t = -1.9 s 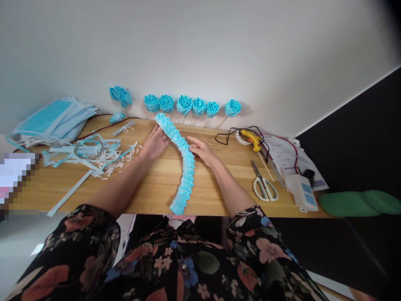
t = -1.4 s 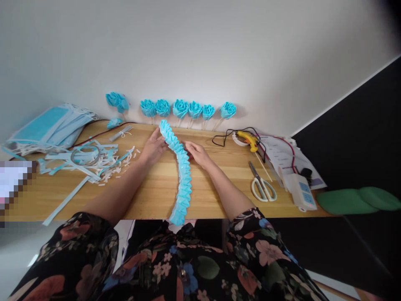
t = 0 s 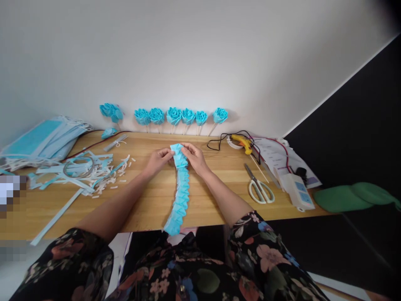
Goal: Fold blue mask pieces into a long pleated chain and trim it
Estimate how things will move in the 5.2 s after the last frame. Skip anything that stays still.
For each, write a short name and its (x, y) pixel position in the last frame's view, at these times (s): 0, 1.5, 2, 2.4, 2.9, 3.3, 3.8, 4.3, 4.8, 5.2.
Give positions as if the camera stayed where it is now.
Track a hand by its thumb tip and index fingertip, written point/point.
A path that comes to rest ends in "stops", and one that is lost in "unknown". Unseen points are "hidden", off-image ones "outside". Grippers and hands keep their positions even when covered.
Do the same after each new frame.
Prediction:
pleated blue mask chain: (182, 186) (182, 180) (182, 181) (182, 184) (182, 185) (180, 186) (179, 187) (175, 182) stops
left hand: (177, 153)/(172, 160) (173, 151)/(171, 154) (169, 147)/(172, 154) (172, 151)/(170, 156) (171, 148)/(172, 154) (169, 148)/(168, 153) (175, 153)/(171, 159) (170, 148)/(169, 153) (175, 153)/(171, 156) (172, 150)/(170, 155)
right hand: (182, 149)/(178, 147) (186, 146)/(179, 150) (178, 151)/(179, 153) (181, 148)/(178, 150) (177, 152)/(180, 155) (179, 150)/(177, 152) (178, 151)/(178, 154) (178, 153)/(180, 158) (183, 148)/(179, 154) (176, 156)/(178, 159)

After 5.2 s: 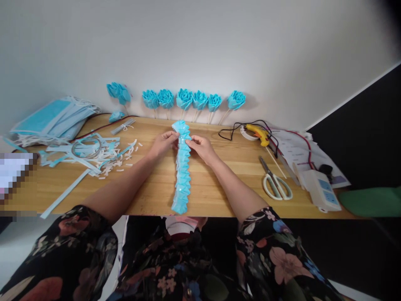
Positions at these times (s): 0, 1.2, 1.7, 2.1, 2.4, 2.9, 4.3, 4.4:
pleated blue mask chain: (183, 166) (184, 166) (185, 167) (184, 166) (184, 164) (183, 158) (186, 152) (186, 152)
left hand: (181, 134)/(179, 140) (180, 131)/(178, 140) (178, 134)/(177, 139) (177, 131)/(177, 138) (185, 140)/(184, 137) (183, 140)/(180, 133) (183, 141)/(179, 131) (182, 140)/(178, 130)

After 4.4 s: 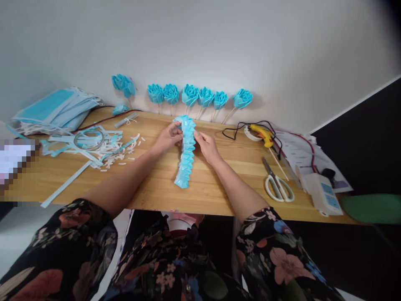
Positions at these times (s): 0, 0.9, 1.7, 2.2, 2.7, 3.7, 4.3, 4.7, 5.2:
pleated blue mask chain: (189, 149) (186, 142) (186, 138) (188, 138) (194, 148) (196, 151) (201, 144) (193, 147) (193, 147)
left hand: (186, 136)/(182, 126) (184, 134)/(181, 121) (184, 134)/(182, 122) (183, 134)/(182, 131) (166, 121)/(170, 129) (159, 121)/(160, 120) (173, 113)/(186, 119) (160, 108)/(155, 106) unknown
right hand: (194, 132)/(195, 142) (192, 134)/(191, 141) (191, 136)/(190, 141) (192, 134)/(196, 143) (200, 140)/(204, 153) (189, 123)/(187, 127) (200, 123)/(196, 117) (199, 127)/(195, 131) (239, 161)/(233, 153)

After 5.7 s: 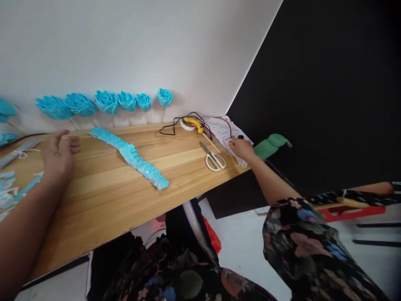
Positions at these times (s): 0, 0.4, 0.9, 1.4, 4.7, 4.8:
white power strip: (240, 155) (240, 156) (232, 150) (225, 145) (233, 145) (233, 145)

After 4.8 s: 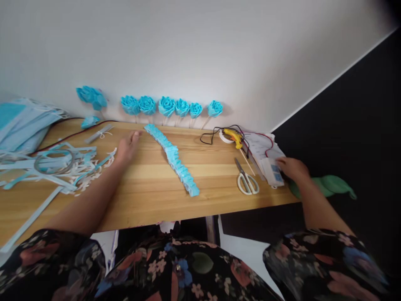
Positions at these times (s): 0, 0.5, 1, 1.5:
wooden skewer: (247, 161) (247, 161) (250, 167) (155, 177)
left hand: (137, 133)/(142, 133) (136, 133)/(141, 134) (141, 132)/(146, 131) (173, 192)/(175, 203)
right hand: (277, 163)/(275, 163) (254, 169)/(254, 170) (261, 189)/(255, 180) (168, 211)/(165, 209)

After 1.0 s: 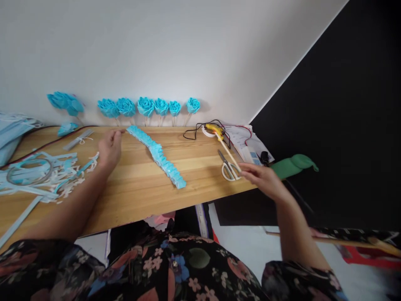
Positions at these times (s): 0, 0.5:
wooden skewer: (230, 155) (139, 174)
left hand: (122, 132)/(128, 131) (156, 183)/(161, 194)
right hand: (239, 172)/(235, 166) (154, 203)/(152, 202)

